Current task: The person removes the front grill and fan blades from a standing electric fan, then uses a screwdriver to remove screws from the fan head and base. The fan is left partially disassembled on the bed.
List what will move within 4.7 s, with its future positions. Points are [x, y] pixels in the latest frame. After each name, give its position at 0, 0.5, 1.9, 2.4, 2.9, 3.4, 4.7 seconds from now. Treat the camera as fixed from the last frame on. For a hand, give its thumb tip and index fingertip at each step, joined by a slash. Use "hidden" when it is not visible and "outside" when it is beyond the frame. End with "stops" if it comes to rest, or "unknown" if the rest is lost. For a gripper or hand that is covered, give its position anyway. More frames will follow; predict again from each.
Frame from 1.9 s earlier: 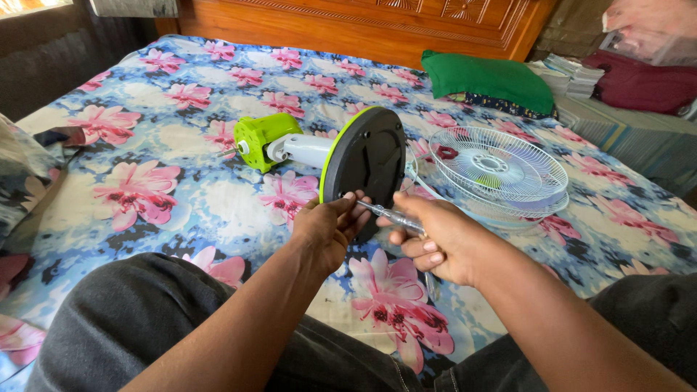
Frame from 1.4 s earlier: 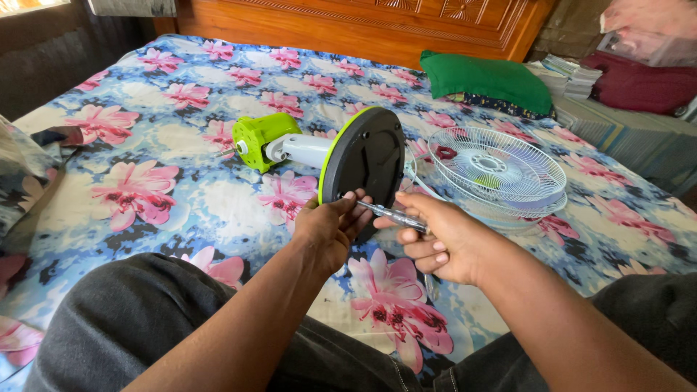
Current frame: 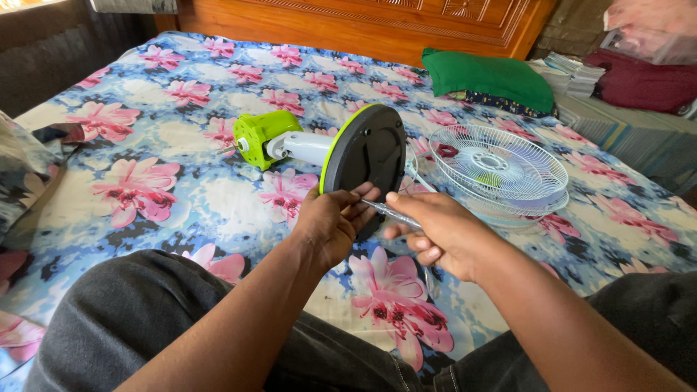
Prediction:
slim clear-handled screwdriver: [392, 213] [389, 206] [387, 243] [389, 243] [385, 246] [385, 243] [390, 252]
left hand: [351, 197]/[343, 181] [350, 203]/[349, 186] [350, 219]/[335, 218] [349, 219]/[334, 215] [348, 220]/[336, 218] [347, 220]/[332, 220] [347, 222]/[334, 228]
right hand: [396, 203]/[393, 213] [406, 225]/[395, 206] [398, 253]/[393, 245] [402, 254]/[397, 247] [394, 252]/[391, 249] [394, 248]/[391, 247] [394, 245]/[391, 248]

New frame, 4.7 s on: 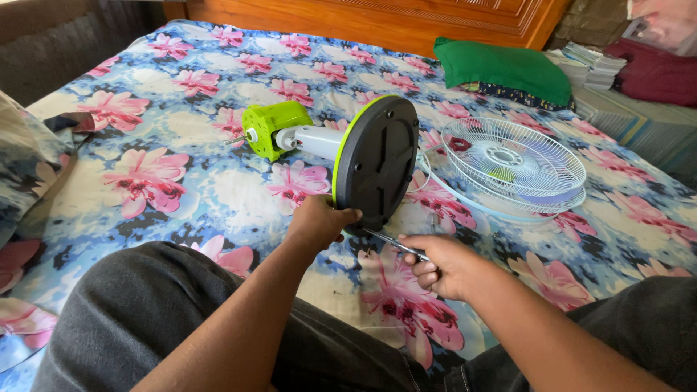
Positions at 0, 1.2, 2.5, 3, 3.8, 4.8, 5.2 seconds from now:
green and white fan body with round black base: [355, 152] [354, 150] [354, 151] [355, 151] [296, 80] [320, 96] [336, 116]
slim clear-handled screwdriver: [401, 246] [388, 236] [389, 241] [381, 236] [359, 160] [364, 181] [377, 198]
left hand: [357, 216]/[344, 222] [355, 198]/[335, 206] [353, 200]/[334, 207] [353, 193]/[334, 204] [266, 115]/[282, 134] [293, 132]/[302, 156] [323, 155]/[319, 170]
right hand: [405, 239]/[401, 242] [394, 237]/[389, 233] [390, 239]/[380, 246] [382, 241]/[382, 242] [374, 166]/[371, 169] [373, 183]/[368, 183] [384, 209]/[381, 193]

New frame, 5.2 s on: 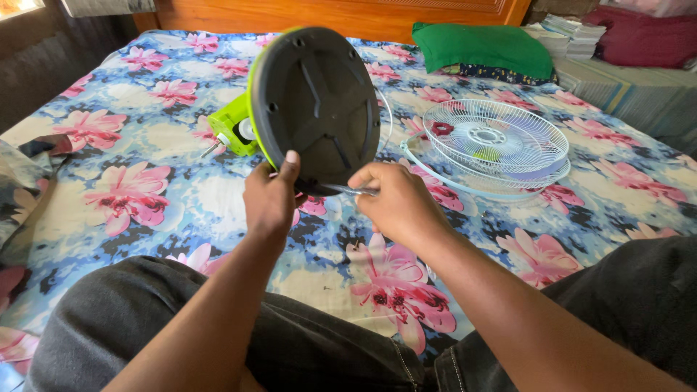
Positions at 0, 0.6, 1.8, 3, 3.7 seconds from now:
green and white fan body with round black base: [303, 111] [321, 139] stops
slim clear-handled screwdriver: [351, 189] [366, 211] [354, 221] [354, 233] [357, 222]
left hand: [293, 152]/[293, 167] [318, 174]/[306, 191] [316, 181]/[300, 187] stops
right hand: [358, 199]/[354, 184] [371, 218]/[366, 198] [365, 219]/[353, 219] [351, 228]/[337, 240] [360, 229]/[357, 235]

